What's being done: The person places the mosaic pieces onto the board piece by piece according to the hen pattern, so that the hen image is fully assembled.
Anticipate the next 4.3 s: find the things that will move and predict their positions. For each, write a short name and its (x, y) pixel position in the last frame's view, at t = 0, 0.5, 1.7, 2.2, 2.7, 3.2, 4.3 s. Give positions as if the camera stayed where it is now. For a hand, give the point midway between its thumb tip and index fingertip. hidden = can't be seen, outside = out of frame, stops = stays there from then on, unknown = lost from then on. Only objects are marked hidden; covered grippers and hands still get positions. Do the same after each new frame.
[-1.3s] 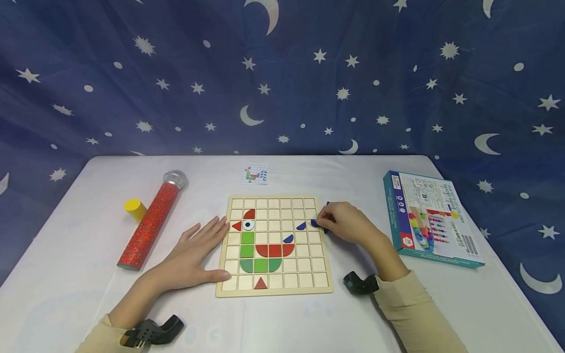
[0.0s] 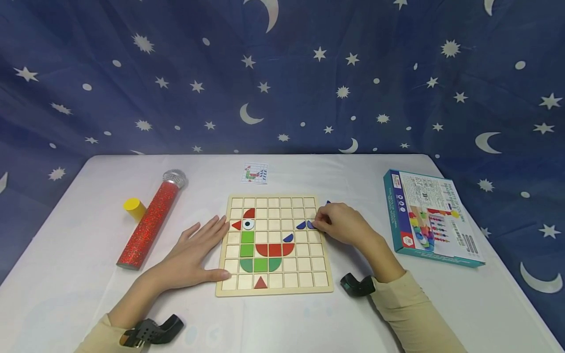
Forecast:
blue half-circle mosaic piece: (328, 202) hidden (329, 206) (333, 207) (337, 205) (342, 208) (301, 237)
right hand: (314, 225) (311, 225) (328, 207) (332, 207) (335, 207) (338, 209) (300, 240)

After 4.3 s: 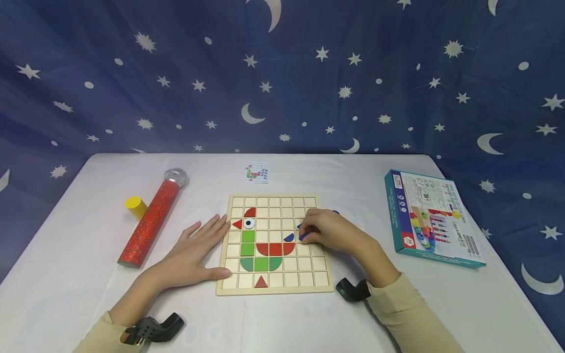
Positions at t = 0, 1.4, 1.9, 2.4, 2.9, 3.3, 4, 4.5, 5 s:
blue half-circle mosaic piece: hidden hidden (335, 212) (335, 212) (335, 211) (336, 213) (337, 211) (326, 219) (316, 233)
right hand: (301, 239) (304, 235) (333, 213) (333, 214) (334, 214) (334, 213) (337, 211) (325, 221) (315, 234)

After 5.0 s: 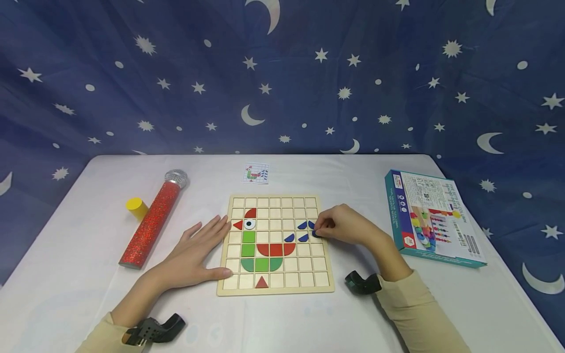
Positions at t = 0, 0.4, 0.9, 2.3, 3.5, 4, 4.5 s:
blue half-circle mosaic piece: hidden hidden hidden (333, 223) (333, 224) (329, 224) (310, 237)
right hand: (316, 234) (315, 236) (313, 238) (327, 222) (333, 225) (328, 225) (311, 240)

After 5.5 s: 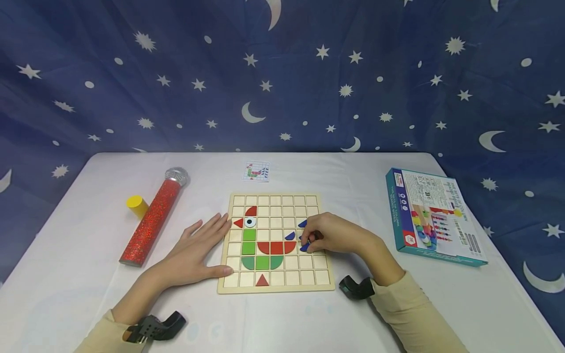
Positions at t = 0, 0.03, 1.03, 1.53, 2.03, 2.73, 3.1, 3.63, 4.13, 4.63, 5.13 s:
blue half-circle mosaic piece: hidden hidden hidden hidden (328, 219) (331, 220) (333, 220) (330, 223) (320, 242) (317, 248) (317, 247)
right hand: (304, 249) (304, 249) (305, 250) (313, 237) (327, 222) (331, 222) (332, 222) (330, 225) (321, 244) (319, 249) (319, 249)

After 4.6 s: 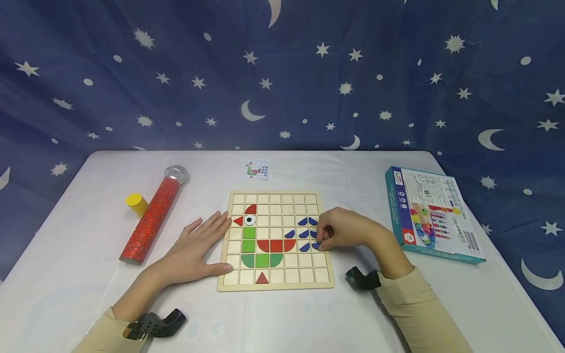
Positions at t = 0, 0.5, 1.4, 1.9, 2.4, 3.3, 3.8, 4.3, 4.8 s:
blue half-circle mosaic piece: (327, 225) (327, 225) (327, 225) (327, 224) (331, 220) (332, 225) (330, 227) (317, 235) (322, 255)
right hand: (319, 247) (318, 247) (320, 233) (326, 223) (329, 223) (332, 229) (332, 231) (317, 239) (322, 259)

